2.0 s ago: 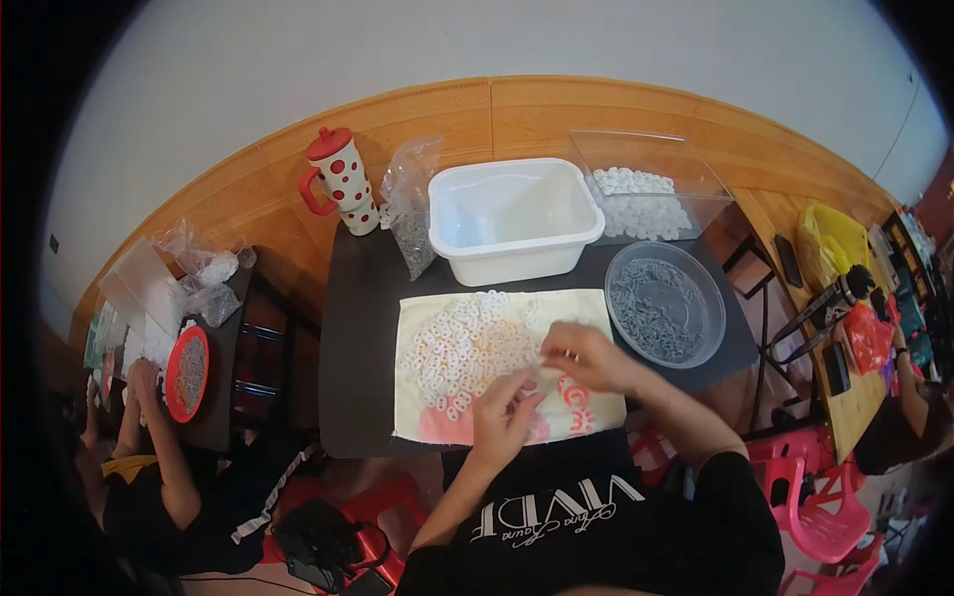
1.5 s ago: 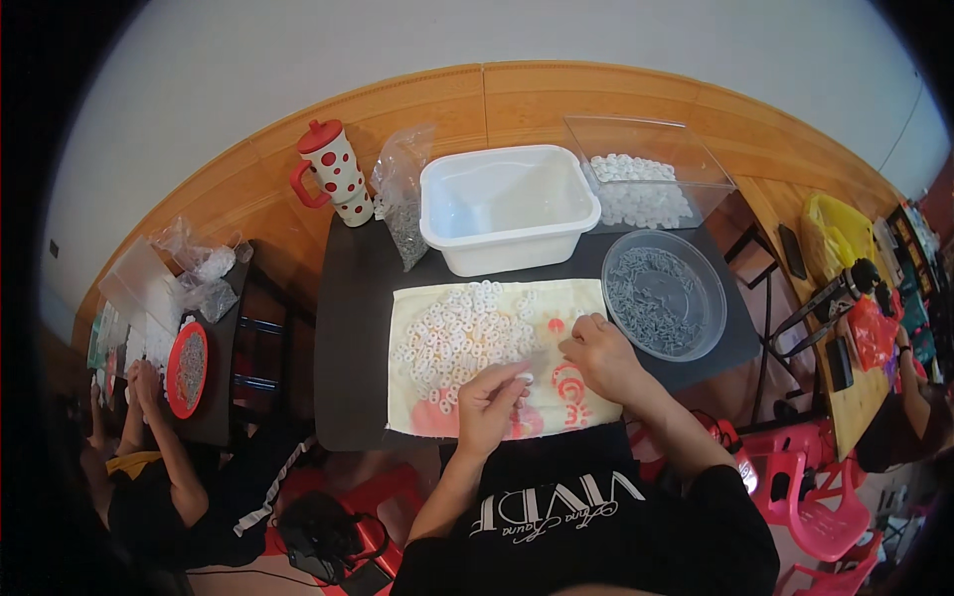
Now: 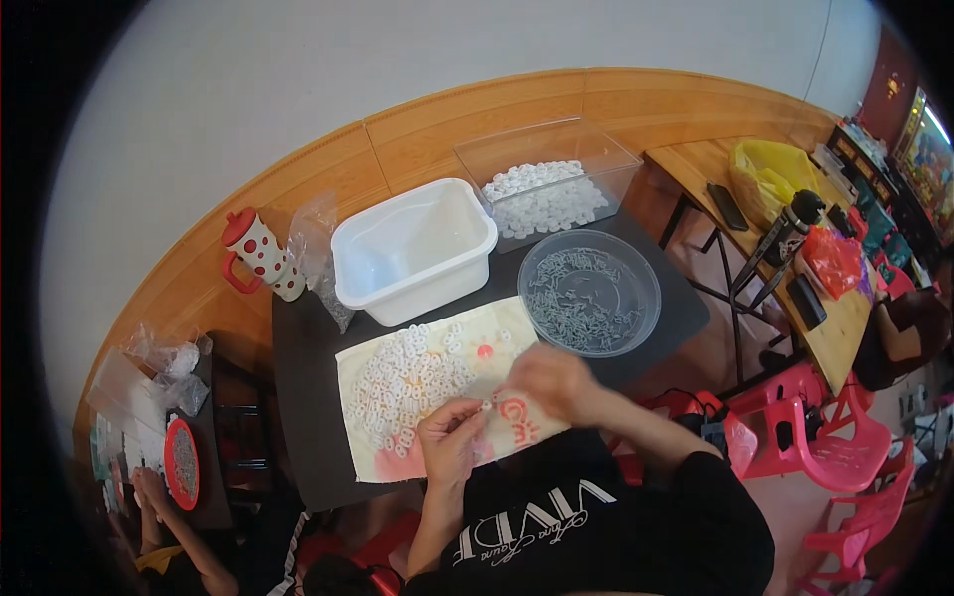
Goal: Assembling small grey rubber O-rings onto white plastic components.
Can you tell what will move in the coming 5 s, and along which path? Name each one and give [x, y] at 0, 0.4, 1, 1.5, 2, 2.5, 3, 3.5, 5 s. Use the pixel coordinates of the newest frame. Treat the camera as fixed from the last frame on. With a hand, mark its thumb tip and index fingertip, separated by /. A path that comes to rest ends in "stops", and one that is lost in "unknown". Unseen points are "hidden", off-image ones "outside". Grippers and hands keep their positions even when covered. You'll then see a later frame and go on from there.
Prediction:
left hand: [482, 415]/[479, 402] [487, 415]/[482, 405] [486, 411]/[481, 393] [484, 412]/[474, 393] [484, 413]/[474, 395] [481, 411]/[473, 399] [484, 412]/[478, 402] [477, 411]/[467, 397] [466, 418]/[458, 401]
right hand: [528, 383]/[519, 376] [602, 289]/[600, 287] [562, 318]/[551, 311] [492, 399]/[485, 395] [493, 399]/[486, 394] [491, 399]/[486, 394] [486, 399]/[477, 393] [491, 381]/[483, 375] [475, 397]/[471, 393]

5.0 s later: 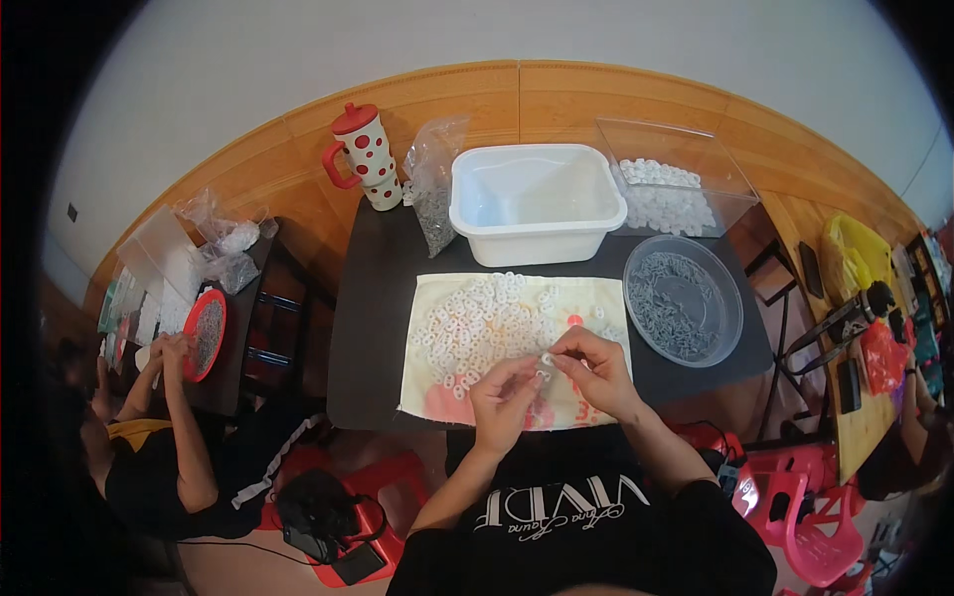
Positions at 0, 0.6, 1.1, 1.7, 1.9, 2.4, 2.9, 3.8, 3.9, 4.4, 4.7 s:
left hand: [537, 380]/[535, 360] [537, 381]/[535, 362] [540, 378]/[539, 366] [524, 387]/[535, 374] [521, 385]/[531, 375] [521, 394]/[528, 384] [527, 390]/[535, 374] [529, 383]/[533, 366] [529, 383]/[533, 366] [533, 371]/[539, 354] [536, 384]/[543, 367]
right hand: [554, 361]/[552, 357] [552, 373]/[546, 366] [556, 376]/[548, 367] [550, 391]/[542, 385] [549, 392]/[541, 386] [548, 399]/[540, 391] [557, 385]/[552, 379] [571, 323]/[566, 317] [559, 316]/[555, 310] [557, 376]/[551, 369] [591, 364]/[587, 356]

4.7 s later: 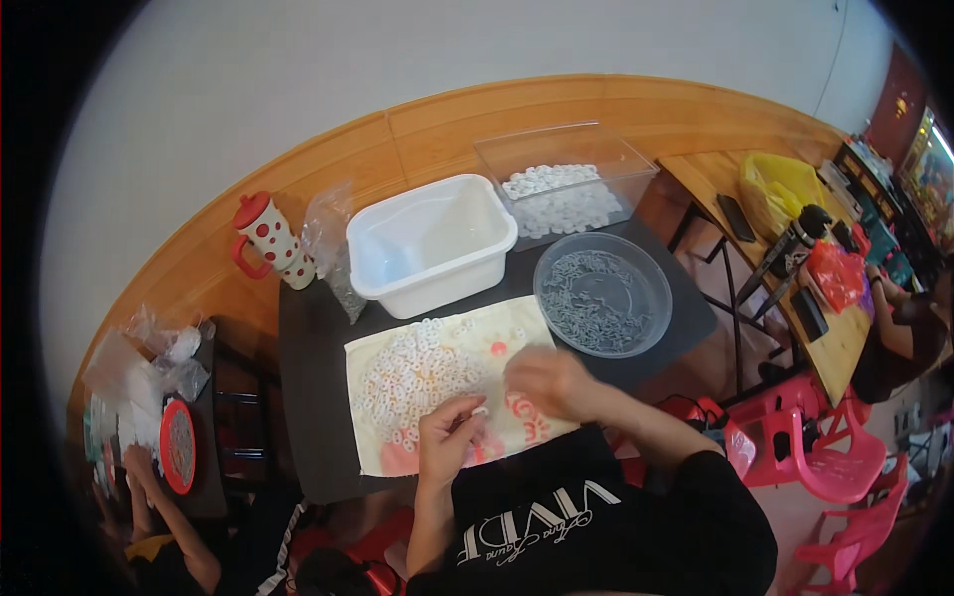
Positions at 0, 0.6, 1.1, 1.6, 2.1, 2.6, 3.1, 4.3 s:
small white plastic component: [479, 411] hidden hidden hidden [514, 398] [511, 401] [506, 403] [499, 405]
left hand: [480, 418]/[481, 400] [480, 422]/[485, 412] [486, 399]/[483, 385] [507, 404]/[512, 391] [504, 403]/[505, 389] [499, 404]/[499, 389] [496, 406]/[494, 398] [494, 406]/[492, 404]
right hand: [525, 385]/[517, 379] [601, 283]/[596, 279] [610, 277]/[604, 273] [556, 352]/[555, 349] [520, 388]/[519, 385] [517, 393]/[517, 392] [512, 396]/[512, 396] [509, 395]/[500, 386]

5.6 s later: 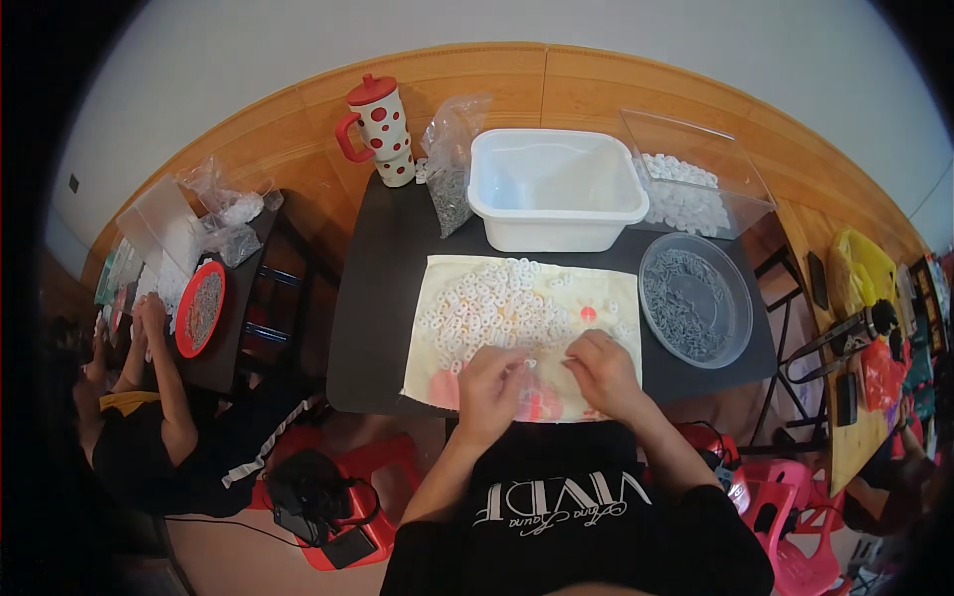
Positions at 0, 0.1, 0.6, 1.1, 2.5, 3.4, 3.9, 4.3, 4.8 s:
small white plastic component: hidden hidden hidden [538, 374] hidden [565, 355] stops
left hand: [521, 369]/[525, 355] [526, 379]/[537, 362] [528, 378]/[536, 364] [529, 377]/[530, 371] [538, 378]/[549, 365] [554, 376]/[558, 357] stops
right hand: [568, 365]/[572, 360] [582, 360]/[587, 355] [592, 361]/[594, 358] [592, 364]/[592, 361] [594, 362]/[595, 359] [574, 361]/[574, 355] stops

